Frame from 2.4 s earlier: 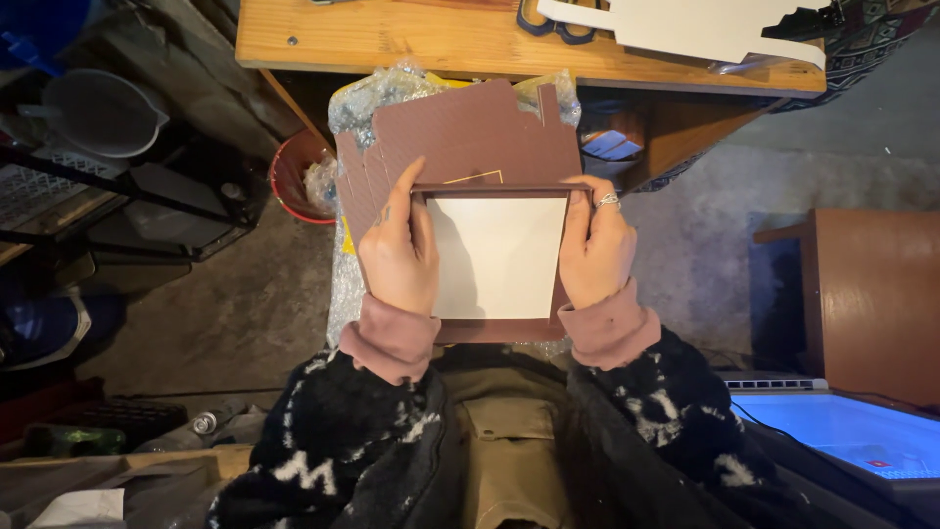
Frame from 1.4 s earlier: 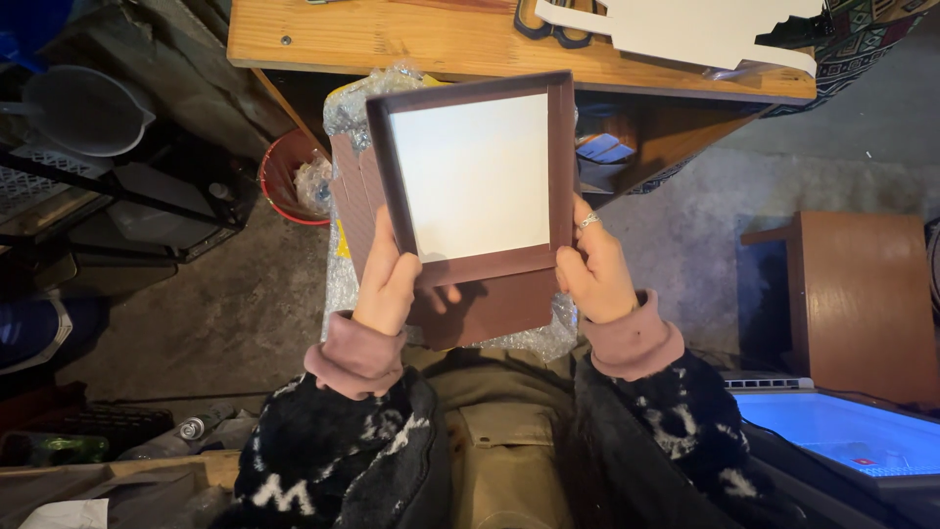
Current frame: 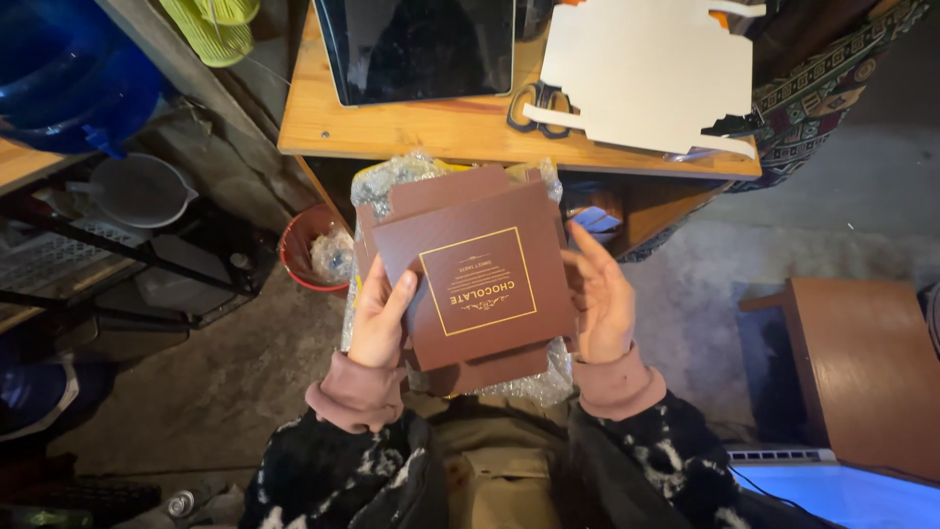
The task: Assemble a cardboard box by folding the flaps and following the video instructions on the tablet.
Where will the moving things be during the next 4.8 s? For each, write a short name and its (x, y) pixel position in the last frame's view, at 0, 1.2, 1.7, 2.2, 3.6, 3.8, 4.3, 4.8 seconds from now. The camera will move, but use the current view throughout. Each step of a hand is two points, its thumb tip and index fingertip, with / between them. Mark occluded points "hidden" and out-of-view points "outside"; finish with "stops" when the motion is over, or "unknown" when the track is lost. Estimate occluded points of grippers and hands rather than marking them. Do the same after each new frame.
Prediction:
assembled brown chocolate box lid: (476, 279) (660, 51) (668, 47) stops
brown and white cardboard box blank: (463, 198) (463, 198) (463, 198) (489, 280) (488, 288) (486, 287) (601, 154) (476, 236)
left hand: (406, 274)/(399, 236) (358, 235)/(363, 207) (368, 257)/(370, 239) (393, 298)/(372, 276) (407, 307)/(372, 273) (406, 310)/(371, 273) (357, 302)/(303, 271) (458, 346)/(463, 322)
right hand: (610, 268)/(575, 227) (644, 106)/(644, 114) (628, 164)/(620, 150) (577, 298)/(598, 268) (574, 299)/(597, 292) (586, 289)/(597, 297) (707, 257)/(730, 269) (515, 323)/(497, 313)

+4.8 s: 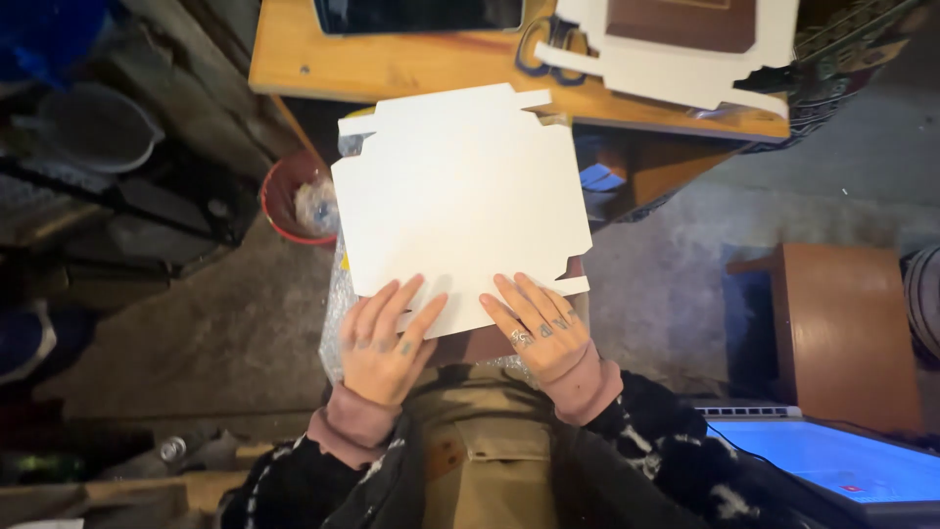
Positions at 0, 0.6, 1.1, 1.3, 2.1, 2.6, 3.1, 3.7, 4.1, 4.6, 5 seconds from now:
brown and white cardboard box blank: (461, 209) (466, 223) (478, 214) (468, 218) (477, 224) (474, 240) (475, 241) (483, 232) (481, 222) (479, 240) (473, 227)
left hand: (439, 323)/(445, 300) (459, 357)/(432, 260) (387, 165)/(378, 131) (387, 186)/(381, 150) (435, 165)/(435, 125) (452, 200)/(453, 169) (475, 224)/(428, 162) (447, 149)/(443, 136) (447, 135)/(443, 130) (449, 147)/(446, 145) (460, 187)/(453, 138)
right hand: (498, 304)/(480, 295) (508, 327)/(495, 316) (505, 347)/(493, 341) (554, 256)/(561, 221) (499, 149)/(502, 124) (488, 184)/(472, 162) (486, 205)/(512, 150) (504, 134)/(505, 132) (492, 129)/(497, 125) (491, 136)/(506, 139) (490, 186)/(479, 139)

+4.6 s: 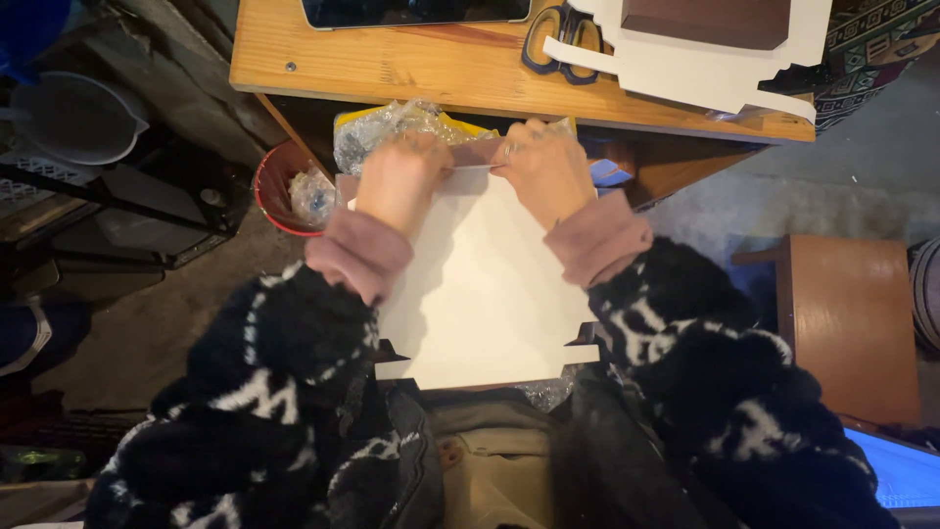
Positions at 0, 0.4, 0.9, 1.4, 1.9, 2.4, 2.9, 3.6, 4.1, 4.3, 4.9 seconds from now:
brown and white cardboard box blank: (479, 272) (473, 265) (472, 267) (475, 272) (475, 269) (474, 296) (472, 298) (475, 297) (477, 301) (479, 299) (466, 228)
left hand: (446, 168)/(443, 167) (459, 216)/(450, 167) (450, 193)/(448, 171) (462, 190)/(455, 192) (457, 181)/(459, 177) (460, 207)/(457, 215) (456, 210)/(446, 216) (458, 200)/(395, 163) (423, 205)/(375, 180) (425, 203)/(413, 174) (391, 170)/(382, 151)
right hand: (491, 158)/(507, 160) (491, 213)/(478, 166) (492, 190)/(500, 165) (486, 184)/(488, 182) (488, 178)/(490, 173) (493, 208)/(493, 208) (488, 204)/(494, 209) (493, 201)/(548, 176) (542, 192)/(578, 164) (546, 192)/(574, 164) (692, 219)/(712, 204)

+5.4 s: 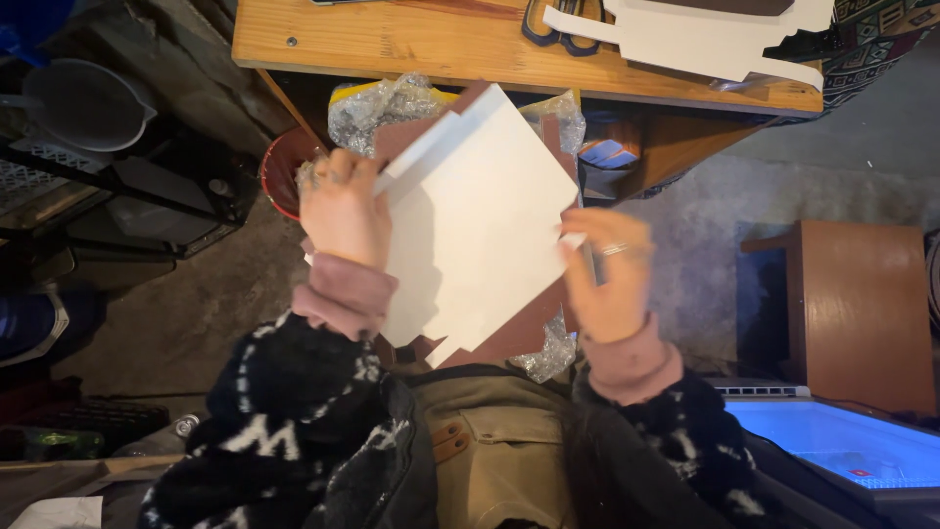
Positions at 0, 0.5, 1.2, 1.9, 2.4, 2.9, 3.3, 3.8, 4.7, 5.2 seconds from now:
brown and white cardboard box blank: (458, 232) (463, 242) (464, 248) (448, 203) (497, 213) (476, 256) (469, 273) (470, 278) (474, 269) (475, 270)
left hand: (379, 199)/(371, 174) (441, 238)/(419, 173) (410, 189)/(413, 190) (330, 215)/(344, 199) (392, 180)/(286, 80) (452, 203)/(446, 161) (459, 220)/(457, 218) (475, 277)/(451, 204) (448, 179)/(449, 166) (448, 176)/(439, 164)
right hand: (560, 235)/(557, 226) (488, 296)/(499, 244) (507, 283)/(504, 255) (552, 261)/(573, 225) (574, 155)/(559, 124) (512, 201)/(510, 163) (501, 208)/(503, 206) (517, 261)/(492, 197) (501, 176)/(498, 163) (490, 167)/(495, 157)

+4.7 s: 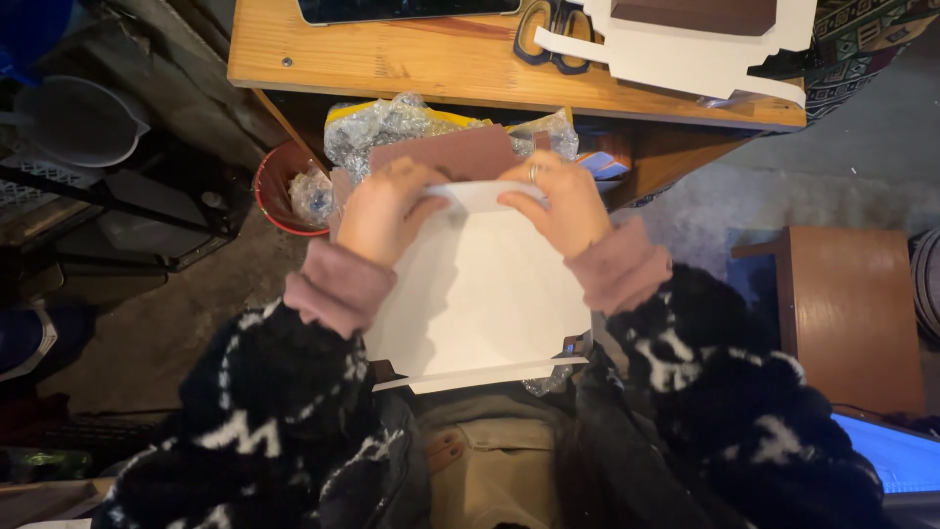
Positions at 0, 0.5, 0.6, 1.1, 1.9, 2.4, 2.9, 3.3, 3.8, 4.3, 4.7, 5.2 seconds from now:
left hand: (449, 200)/(450, 187) (448, 196)/(439, 185) (449, 191)/(439, 198) (452, 239)/(447, 196) (443, 183)/(446, 174) (447, 211)/(444, 215) (452, 200)/(443, 204) (454, 194)/(403, 158) (423, 201)/(392, 172) (443, 230)/(427, 164) (448, 233)/(441, 203) (447, 278)/(457, 231)
right hand: (501, 197)/(498, 184) (490, 188)/(494, 178) (492, 186)/(493, 187) (497, 237)/(482, 195) (486, 175)/(488, 164) (484, 210)/(486, 207) (480, 196)/(491, 197) (482, 194)/(528, 165) (518, 194)/(560, 156) (507, 221)/(532, 147) (490, 228)/(498, 201) (508, 259)/(488, 220)

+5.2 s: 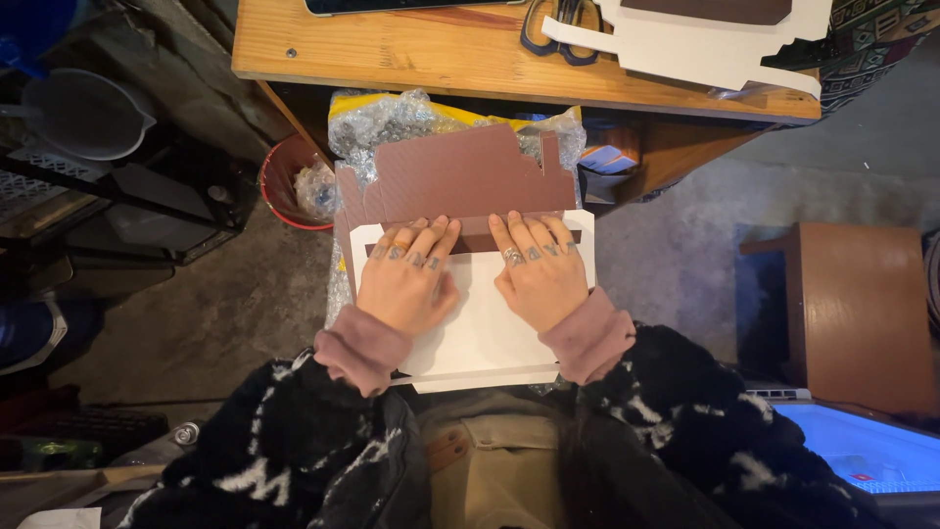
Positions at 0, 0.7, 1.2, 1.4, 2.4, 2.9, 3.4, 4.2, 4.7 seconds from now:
brown and white cardboard box blank: (474, 300) (473, 306) (471, 295) (469, 294) (503, 225) (475, 256) (475, 261) (480, 274) (474, 279)
left hand: (447, 274)/(457, 227) (436, 246)/(453, 211) (425, 206)/(451, 188) (448, 220)/(449, 189) (437, 287)/(418, 256) (412, 194)/(393, 153) (418, 209)/(399, 160) (437, 192)/(441, 168) (462, 263)/(456, 193)
right hand: (508, 256)/(489, 217) (510, 240)/(506, 211) (501, 194)/(495, 190) (505, 201)/(483, 194) (573, 204)/(594, 168) (546, 214)/(564, 145) (519, 196)/(517, 144) (512, 185)/(522, 164) (505, 232)/(484, 193)

